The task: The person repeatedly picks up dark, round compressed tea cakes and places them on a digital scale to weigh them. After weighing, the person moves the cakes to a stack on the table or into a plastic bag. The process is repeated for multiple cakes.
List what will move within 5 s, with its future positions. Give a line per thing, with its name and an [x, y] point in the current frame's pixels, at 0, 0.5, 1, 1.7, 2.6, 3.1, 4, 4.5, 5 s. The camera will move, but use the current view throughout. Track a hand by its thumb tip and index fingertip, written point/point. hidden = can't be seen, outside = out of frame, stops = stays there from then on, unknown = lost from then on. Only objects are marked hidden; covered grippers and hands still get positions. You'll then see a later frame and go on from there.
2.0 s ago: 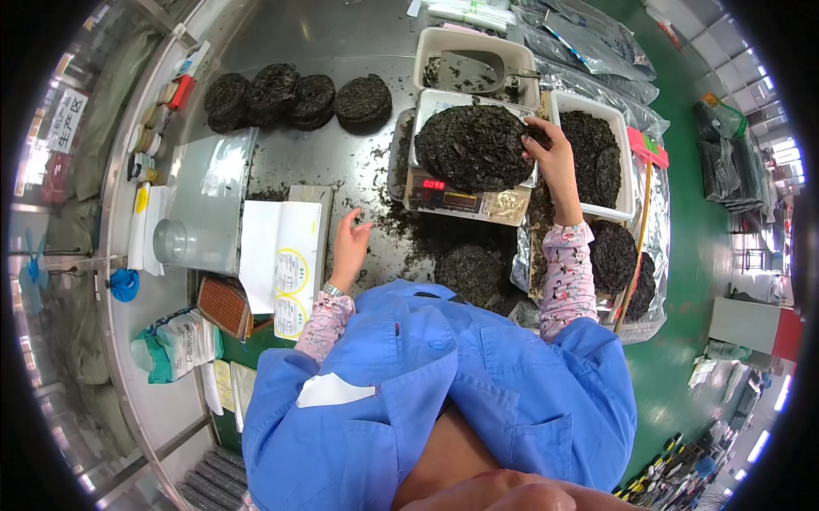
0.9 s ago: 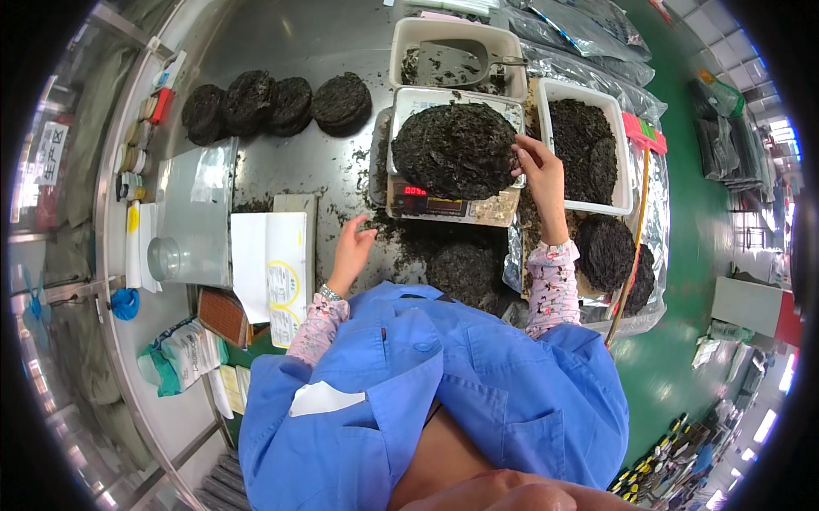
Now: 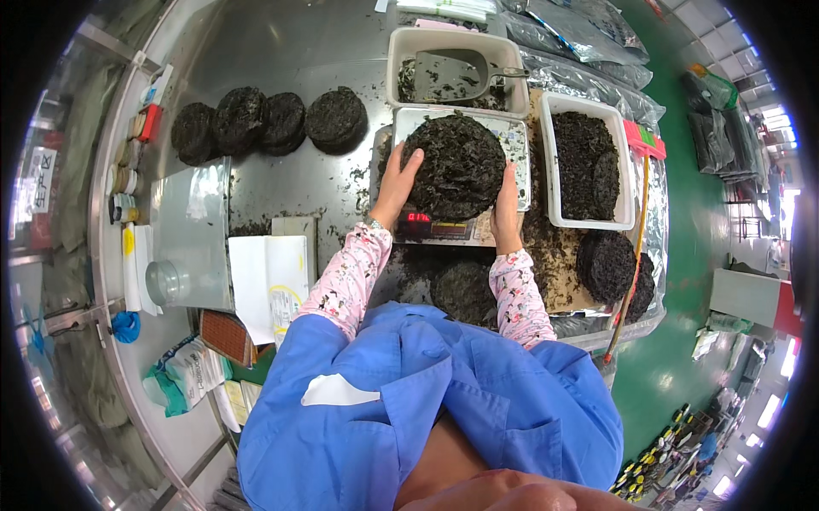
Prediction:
stack of dark round cakes: [453, 166] [404, 166] [245, 127] [206, 117] [203, 126] stops
stack of dark round cakes: [463, 291] [463, 291] [463, 291] [463, 291] [463, 291] [468, 278] [527, 295] [530, 278] [545, 271]
pile of dark round cakes: hidden hidden hidden hidden hidden hidden [445, 202] [485, 185] [485, 185]
left hand: [419, 151]/[403, 144] [369, 162]/[350, 157] [224, 141]/[215, 143] [201, 123]/[193, 148] [278, 238]/[280, 235] [398, 298]/[397, 288] [399, 210]/[406, 198] [509, 331]/[523, 290] [444, 208]/[442, 184]
right hand: [514, 166]/[500, 159] [457, 152]/[440, 149] [360, 169]/[363, 158] [462, 325]/[455, 335] [473, 311]/[467, 315] [474, 295]/[475, 293] [543, 332]/[540, 306] [531, 324]/[533, 290] [564, 314]/[555, 287]

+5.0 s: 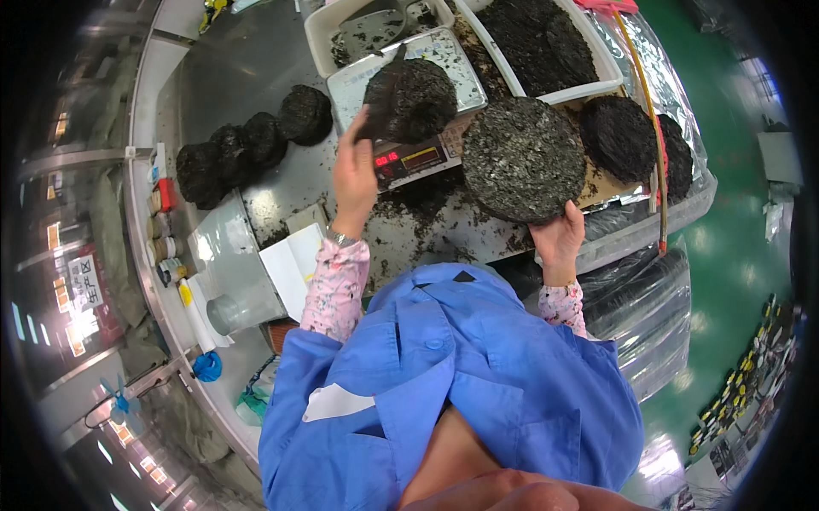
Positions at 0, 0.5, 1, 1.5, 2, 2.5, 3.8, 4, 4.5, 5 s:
stack of dark round cakes: [522, 160] [498, 176] [491, 200] [489, 185] [517, 152] [510, 172] [514, 172] [516, 175] [512, 179] [520, 180]
pile of dark round cakes: [412, 100] [412, 100] [412, 100] [412, 100] [425, 102] [412, 101] [412, 101] [403, 100] [393, 108] [397, 114]
left hand: [361, 137]/[357, 118] [424, 156]/[408, 137] [482, 183]/[474, 175] [406, 43]/[374, 12] [391, 121]/[384, 118] [420, 144]/[421, 111] [428, 154]/[429, 115] [402, 123]/[409, 99] [360, 134]/[364, 106] [413, 81]/[409, 80]
right hand: [570, 202]/[552, 176] [553, 207]/[534, 187] [532, 233]/[514, 201] [543, 214]/[524, 197] [557, 191]/[544, 168] [561, 204]/[546, 184] [561, 206]/[548, 185] [563, 209]/[549, 188] [563, 211]/[547, 191] [568, 215]/[553, 194]

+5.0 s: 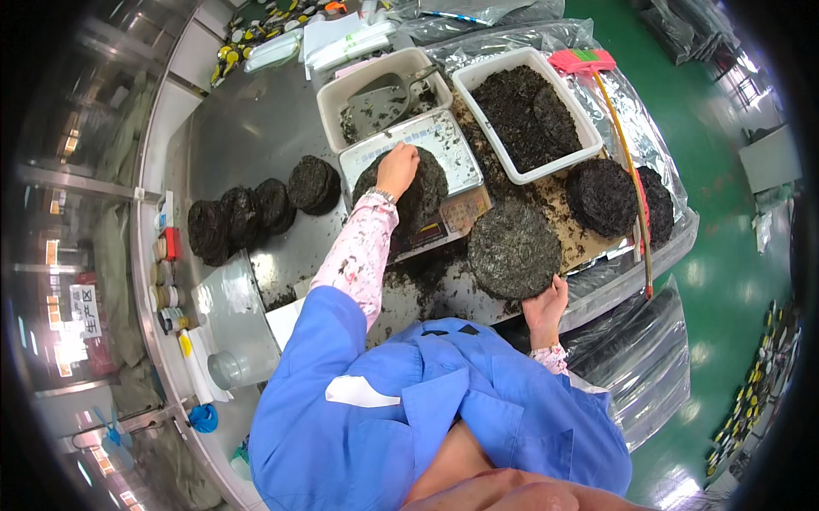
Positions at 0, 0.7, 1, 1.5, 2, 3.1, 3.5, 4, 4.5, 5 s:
stack of dark round cakes: [513, 249] [506, 247] [494, 245] [499, 237] [506, 251] hidden hidden hidden hidden hidden
left hand: [418, 161]/[414, 159] [462, 203]/[458, 175] [496, 295]/[501, 260] [400, 220]/[379, 197] [456, 262]/[454, 246] [412, 234]/[406, 207] [354, 185]/[349, 182] [347, 181]/[361, 172] [363, 295]/[364, 290] [375, 361]/[375, 354]
right hand: [557, 276]/[543, 259] [547, 272]/[534, 253] [526, 274]/[520, 251] [537, 264]/[528, 240] [536, 276]/[527, 250] [534, 241]/[507, 225] [458, 180]/[456, 175] [436, 156]/[434, 160] [494, 295]/[493, 293] [446, 292]/[450, 279]

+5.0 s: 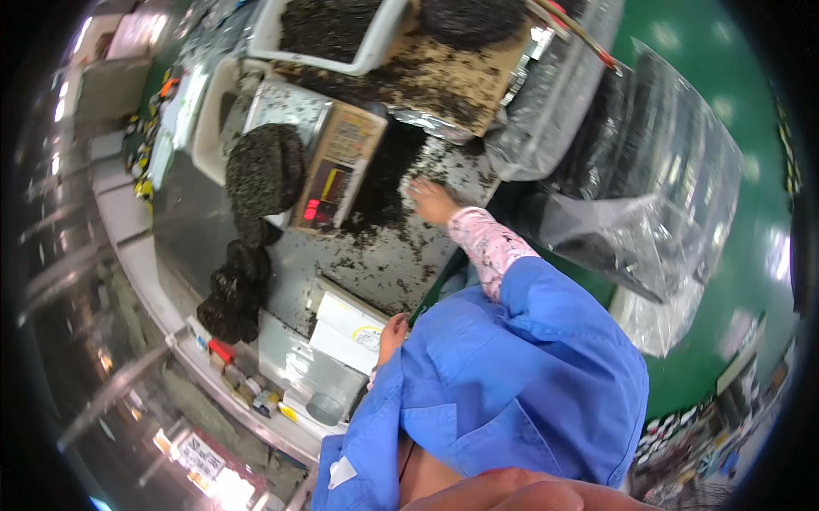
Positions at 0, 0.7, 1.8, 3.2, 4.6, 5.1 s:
tall stack of dark round cakes: hidden [595, 252] [595, 252] [604, 275] [603, 284] [625, 274]
clear plastic bag: [621, 243] [634, 262] [671, 269] [631, 263] [607, 282] [636, 217]
left hand: [405, 321]/[403, 314] [414, 303]/[415, 296] [621, 278]/[628, 271] [540, 224]/[532, 222] [554, 242]/[539, 232] [632, 265]/[609, 248]
right hand: [420, 213]/[415, 198] [596, 268]/[605, 260] [621, 332]/[616, 316] [655, 305]/[661, 304] [661, 301]/[663, 300] [677, 308]/[672, 307]

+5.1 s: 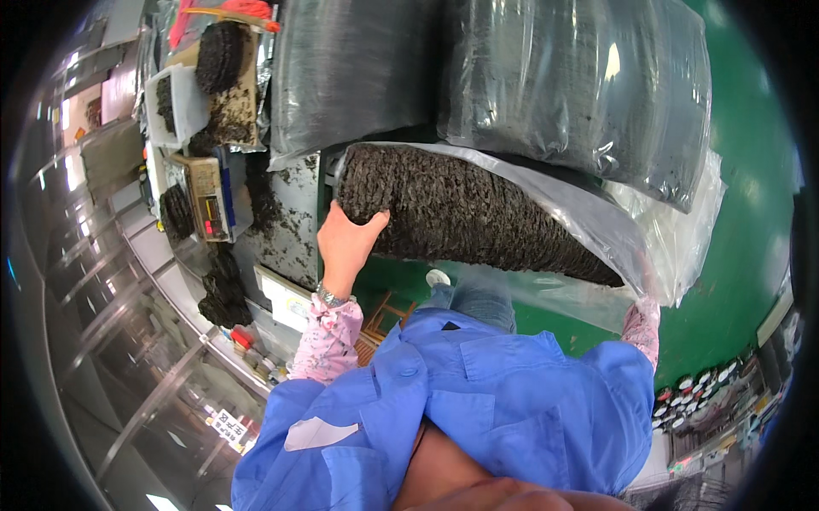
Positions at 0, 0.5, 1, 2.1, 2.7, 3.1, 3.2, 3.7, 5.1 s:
tall stack of dark round cakes: [473, 215] [333, 205] [168, 275] [171, 239] [166, 216] [157, 242] [158, 252] [171, 270] [176, 240]
left hand: [384, 212]/[353, 199] [197, 256]/[175, 234] [96, 314]/[85, 309] [120, 291]/[92, 296] [89, 302]/[84, 289] [121, 297]/[122, 277] [136, 307]/[133, 291] [183, 325]/[184, 311] [212, 277]/[221, 262]
right hand: [636, 250]/[634, 247] [600, 240]/[588, 223] [367, 228]/[365, 213] [325, 153]/[322, 149] [213, 191]/[225, 188] [215, 181]/[221, 186] [208, 186]/[214, 189] [178, 216]/[183, 212] [239, 227]/[250, 225]

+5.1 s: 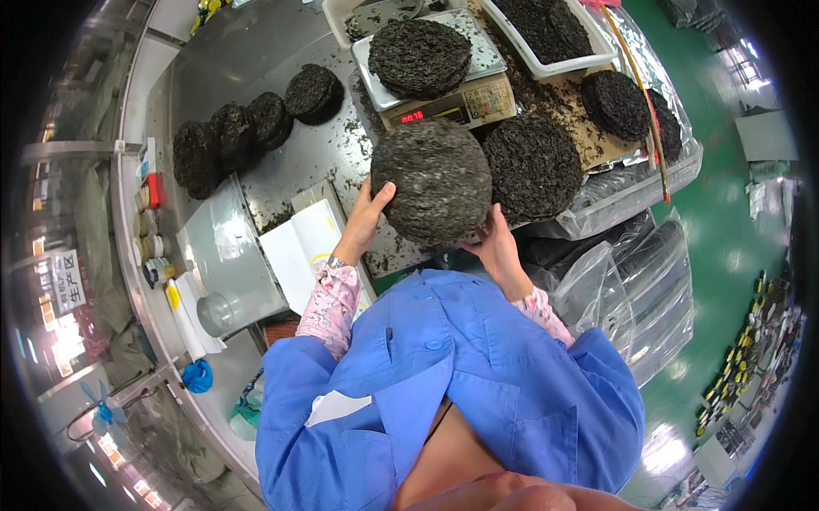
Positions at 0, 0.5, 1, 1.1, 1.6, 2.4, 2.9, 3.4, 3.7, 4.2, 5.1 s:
thick stack of dark round cakes: [430, 183] [441, 154] stops
short stack of dark round cakes: hidden [456, 137] [533, 111] [532, 108] [525, 86] [550, 72] [551, 83] [561, 86] [566, 86] [544, 143] [584, 106]
left hand: [390, 185]/[383, 169] [455, 195]/[406, 134] [544, 190]/[555, 145] [548, 183]/[562, 138] [543, 141]/[535, 102] [522, 105]/[514, 69] [393, 74]/[370, 78] [456, 52]/[431, 27] [570, 153]/[571, 106] [527, 183]/[520, 161] [507, 120]/[492, 89]
right hand: [498, 204]/[477, 200] [543, 205]/[529, 177] [584, 157]/[561, 140] [582, 154]/[563, 136] [575, 131]/[558, 109] [585, 117]/[574, 97] [595, 121]/[582, 103] [594, 127]/[585, 106] [584, 139]/[581, 116] [568, 201]/[567, 152] [646, 103]/[635, 96]

